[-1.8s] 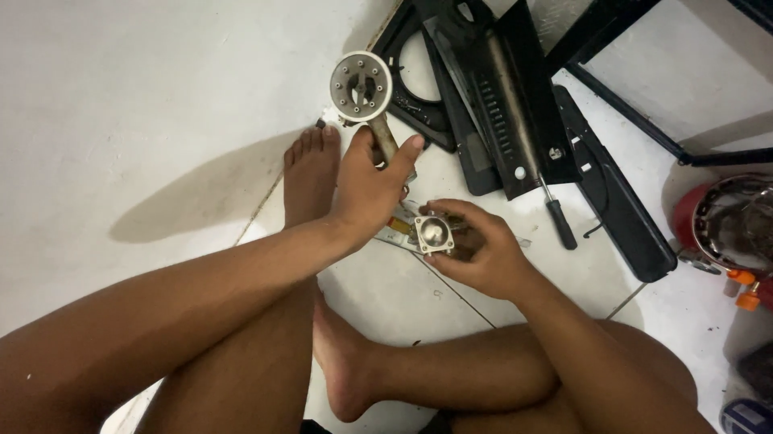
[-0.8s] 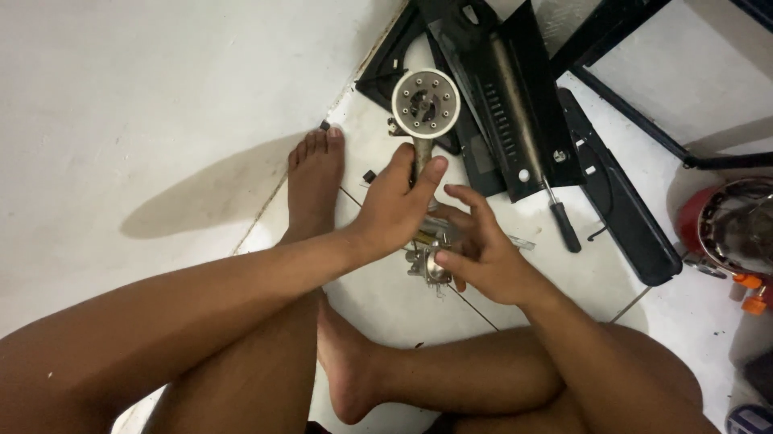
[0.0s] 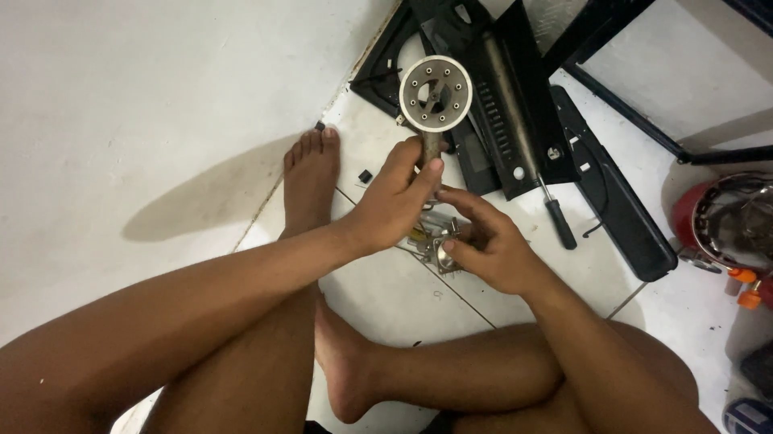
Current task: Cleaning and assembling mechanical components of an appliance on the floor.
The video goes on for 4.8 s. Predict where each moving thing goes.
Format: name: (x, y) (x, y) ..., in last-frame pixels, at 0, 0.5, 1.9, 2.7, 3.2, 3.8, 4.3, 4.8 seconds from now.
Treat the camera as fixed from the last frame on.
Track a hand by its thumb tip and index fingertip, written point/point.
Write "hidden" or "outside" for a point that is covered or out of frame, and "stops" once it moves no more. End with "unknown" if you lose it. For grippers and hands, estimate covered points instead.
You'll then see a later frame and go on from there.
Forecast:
round metal gas burner with tube: (435, 106) (438, 103) (434, 106) (421, 113) (419, 114) (408, 124) stops
left hand: (441, 154)/(445, 151) (402, 128)/(417, 135) (410, 103)/(415, 75) (402, 89)/(410, 83) (399, 87)/(408, 86) (401, 97)/(400, 93) (403, 95)/(399, 99) (408, 98)/(396, 98)
right hand: (447, 249)/(441, 199) (451, 247)/(445, 199) (450, 250)/(443, 194) (447, 257)/(434, 200) (447, 255)/(434, 198) (446, 261)/(430, 204) stops

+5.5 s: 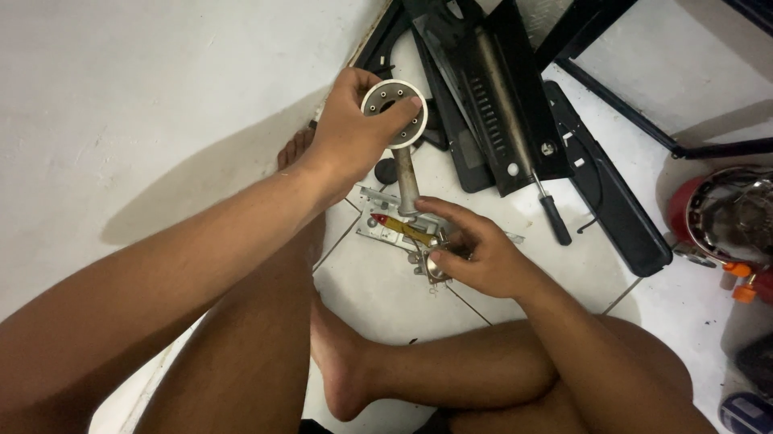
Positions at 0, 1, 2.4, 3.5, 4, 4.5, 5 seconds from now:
round metal gas burner with tube: (397, 127) (411, 117) (361, 115) (373, 160) (412, 173) (409, 175) (406, 168)
metal gas valve with thin pipe: (435, 263) (427, 258) (451, 189) (427, 191) stops
black-handled screwdriver: (550, 209) (550, 209) (550, 209) (551, 205) (488, 172) (435, 202) (444, 205)
left hand: (410, 107)/(385, 92) (414, 130)/(398, 79) (350, 106)/(352, 86) (361, 138)/(369, 129) (398, 168)/(397, 140) (399, 171)/(396, 140) (392, 165)/(391, 138)
right hand: (439, 260)/(420, 204) (442, 256)/(425, 198) (450, 199)/(449, 185) (543, 210)/(562, 201) (497, 182)/(485, 155) (448, 213)/(427, 184) (458, 211)/(440, 184)

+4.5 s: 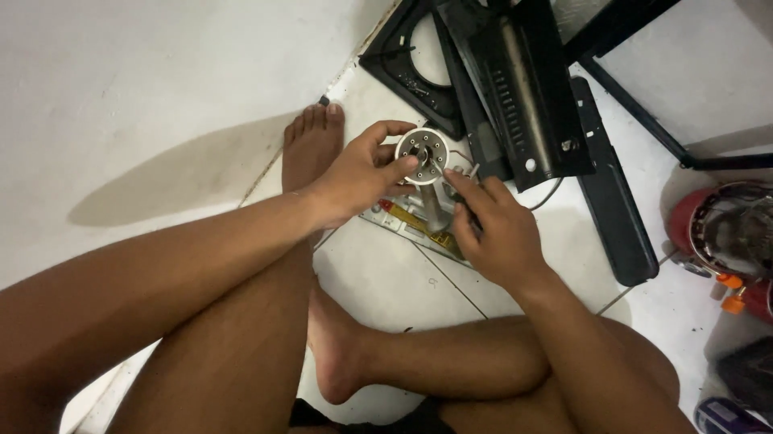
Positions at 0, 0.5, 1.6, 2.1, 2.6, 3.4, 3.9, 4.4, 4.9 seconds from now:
black-handled screwdriver: (459, 197) (472, 201) (492, 204) (467, 197) (473, 190) (463, 184) (471, 183) (491, 191) (471, 187)
right hand: (462, 208)/(444, 176) (475, 208)/(460, 178) (476, 202)/(469, 180) (466, 201)/(454, 180) (473, 190)/(455, 171) (468, 198)/(455, 175) (475, 190)/(460, 166) (483, 198)/(473, 172) (470, 195)/(461, 174)

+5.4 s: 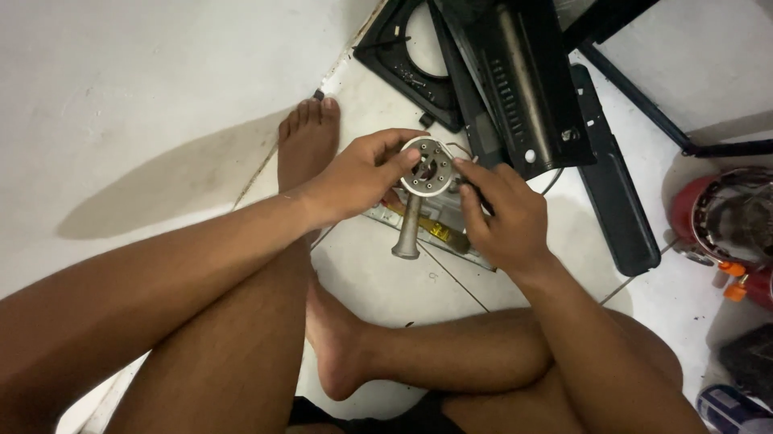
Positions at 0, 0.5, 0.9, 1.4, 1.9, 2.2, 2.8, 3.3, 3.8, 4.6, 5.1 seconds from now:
round metal gas burner with tube: (424, 175) (417, 174) (412, 184) (416, 191) (416, 183) (426, 185) (423, 178) (422, 181) stops
black-handled screwdriver: (469, 182) (483, 188) (482, 199) (473, 197) (461, 197) (466, 194) (467, 192) (453, 200) (464, 200) (450, 207) (456, 207)
left hand: (415, 152)/(424, 140) (413, 145)/(428, 138) (410, 147)/(423, 150) (421, 162)/(426, 160) (423, 213)/(428, 148) (423, 211)/(433, 146) (419, 207)/(429, 143) stops
right hand: (468, 183)/(454, 164) (478, 187)/(466, 168) (471, 197)/(460, 179) (465, 193)/(452, 175) (457, 196)/(446, 180) (468, 196)/(459, 177) (456, 195)/(450, 173) (446, 199)/(440, 180) (453, 200)/(445, 179) (439, 206)/(431, 191) (448, 207)/(438, 188)

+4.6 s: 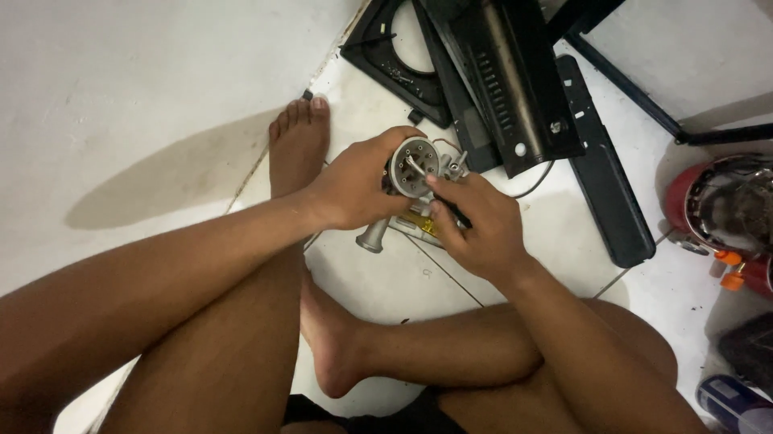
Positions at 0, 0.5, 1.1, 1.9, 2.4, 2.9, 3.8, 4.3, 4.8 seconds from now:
round metal gas burner with tube: (412, 174) (411, 173) (413, 161) (406, 159) (406, 150) (410, 155) (417, 166) stops
black-handled screwdriver: (444, 200) (451, 200) (448, 210) (444, 199) (486, 186) (479, 182) (480, 191) (495, 177) (458, 183)
left hand: (412, 200)/(423, 137) (410, 198)/(421, 136) (410, 184)/(417, 120) (412, 174)/(414, 116) (416, 173)/(412, 107) (416, 179)/(415, 111) (416, 194)/(423, 121) (408, 198)/(423, 125) (407, 202)/(423, 131)
right hand: (433, 199)/(425, 184) (443, 200)/(432, 181) (445, 207)/(433, 187) (442, 200)/(430, 183) (474, 191)/(467, 166) (473, 187)/(464, 164) (475, 190)/(466, 168) (489, 181)/(478, 156) (454, 187)/(442, 164)

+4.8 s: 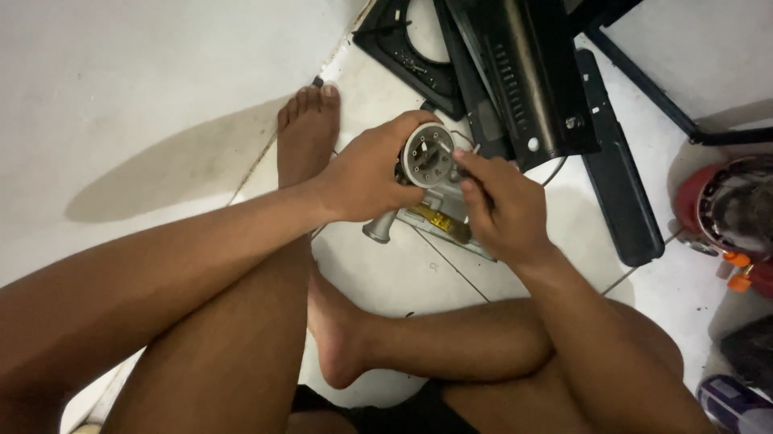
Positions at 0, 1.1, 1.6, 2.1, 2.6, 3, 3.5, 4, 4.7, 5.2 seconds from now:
round metal gas burner with tube: (426, 162) (423, 157) (420, 154) (419, 147) (417, 146) (417, 150) stops
black-handled screwdriver: (471, 176) (447, 193) (463, 194) (478, 195) (468, 187) (467, 177) (472, 174) (468, 174) stops
left hand: (418, 194)/(437, 121) (419, 191)/(431, 120) (417, 179)/(427, 111) (418, 175)/(429, 104) (419, 170)/(424, 100) (416, 173)/(425, 104) (413, 177)/(427, 108) (411, 184)/(426, 114) (413, 179)/(428, 110) (408, 176)/(423, 108)
right hand: (467, 180)/(456, 156) (442, 197)/(429, 167) (453, 200)/(443, 173) (463, 200)/(457, 168) (462, 195)/(455, 165) (468, 182)/(460, 155) stops

